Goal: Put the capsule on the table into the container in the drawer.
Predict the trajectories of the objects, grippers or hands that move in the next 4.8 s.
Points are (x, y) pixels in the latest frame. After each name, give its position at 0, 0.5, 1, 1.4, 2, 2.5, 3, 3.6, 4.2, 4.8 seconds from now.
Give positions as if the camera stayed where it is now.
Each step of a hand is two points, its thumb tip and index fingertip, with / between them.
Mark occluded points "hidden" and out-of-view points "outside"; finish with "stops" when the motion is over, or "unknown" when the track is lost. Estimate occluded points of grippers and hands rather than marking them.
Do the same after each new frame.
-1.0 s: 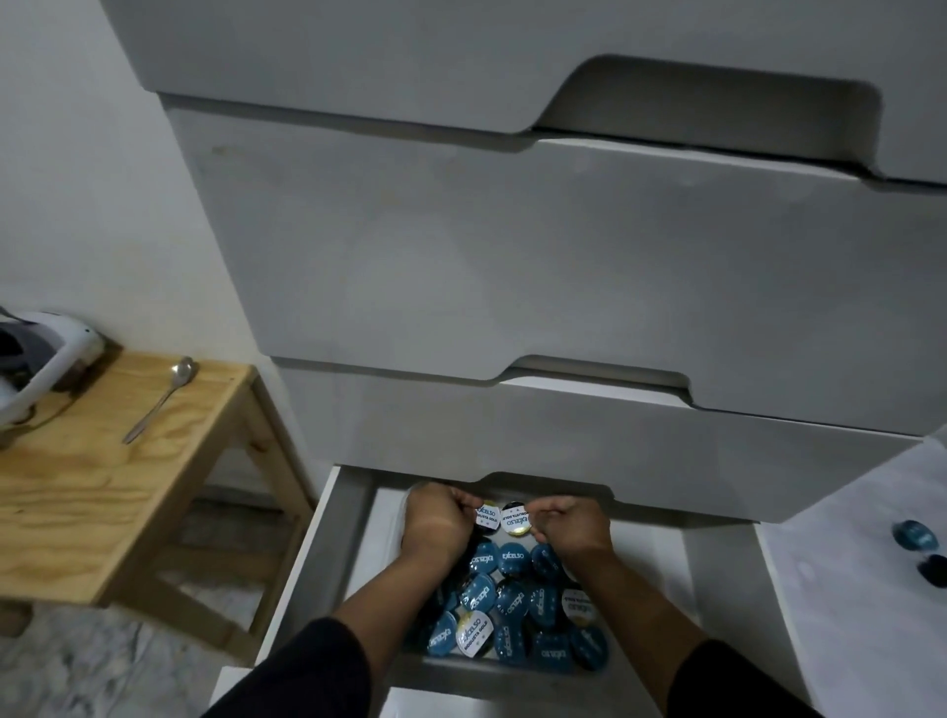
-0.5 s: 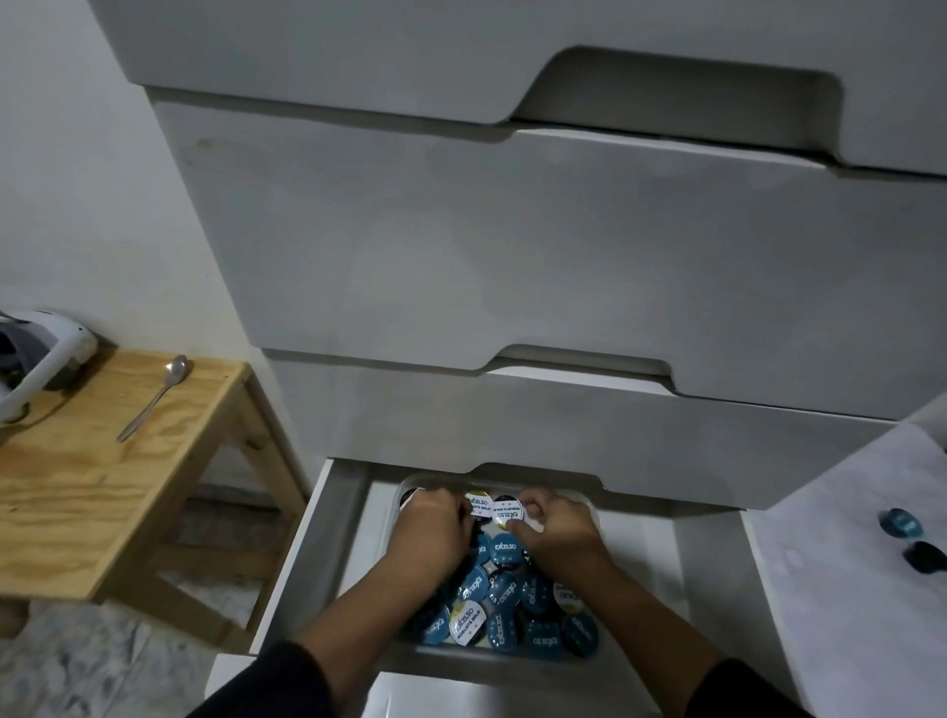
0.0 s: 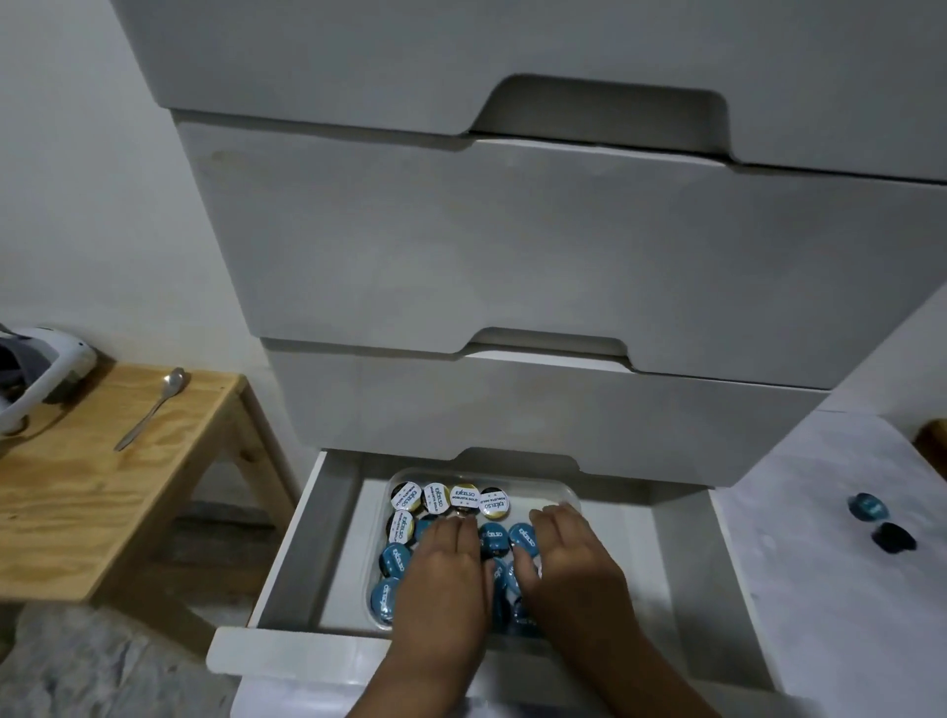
teal-lidded capsule: (867, 508) (867, 508) (867, 508) (867, 508) (868, 508) (871, 509) (926, 523) (734, 543) (519, 504) (521, 497)
teal-lidded capsule: (892, 537) (892, 537) (892, 537) (892, 537) (879, 535) (888, 548) outside (817, 565) (558, 505) (547, 502)
left hand: (494, 538)/(475, 484) (718, 633)/(688, 558) outside/(919, 585) (890, 544)/(870, 529) (869, 498)/(868, 491) (860, 498)/(872, 490) (915, 519)/(929, 503) (723, 542)/(731, 521) (500, 498)/(505, 488) (502, 496)/(504, 491)
right hand: (529, 547)/(537, 528) (757, 576)/(761, 563) outside (940, 561)/(942, 546) (883, 549)/(884, 534) (910, 550)/(898, 536) outside (846, 574)/(839, 553) (573, 517)/(573, 506) (556, 523)/(556, 507)

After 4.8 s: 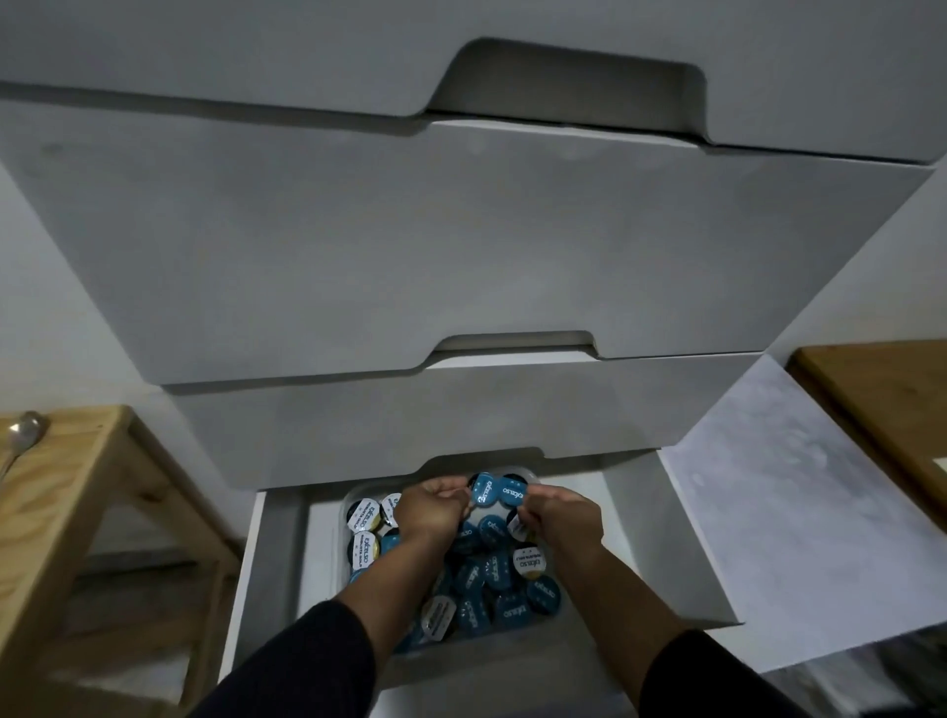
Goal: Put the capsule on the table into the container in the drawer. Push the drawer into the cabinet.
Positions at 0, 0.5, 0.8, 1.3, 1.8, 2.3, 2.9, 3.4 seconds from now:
teal-lidded capsule: (484, 489) (485, 490) (484, 495) (486, 501) (490, 518) (490, 518) (490, 518) hidden
teal-lidded capsule: (512, 490) (512, 490) (512, 493) (512, 495) (517, 512) (517, 512) (517, 512) hidden
gray cabinet drawer: (473, 607) (473, 607) (473, 607) (473, 607) (473, 607) (473, 607) (485, 590) (476, 506)
left hand: (466, 493)/(466, 486) (472, 494)/(473, 489) (474, 496)/(475, 491) (475, 492)/(475, 496) outside/(384, 674) outside (433, 683)/(280, 702) (430, 556)/(305, 554)
right hand: (523, 508)/(522, 494) (520, 505)/(517, 498) (525, 507)/(518, 501) (517, 499)/(522, 496) (577, 660)/(605, 578) outside (560, 658)/(669, 631) (538, 541)/(631, 511)

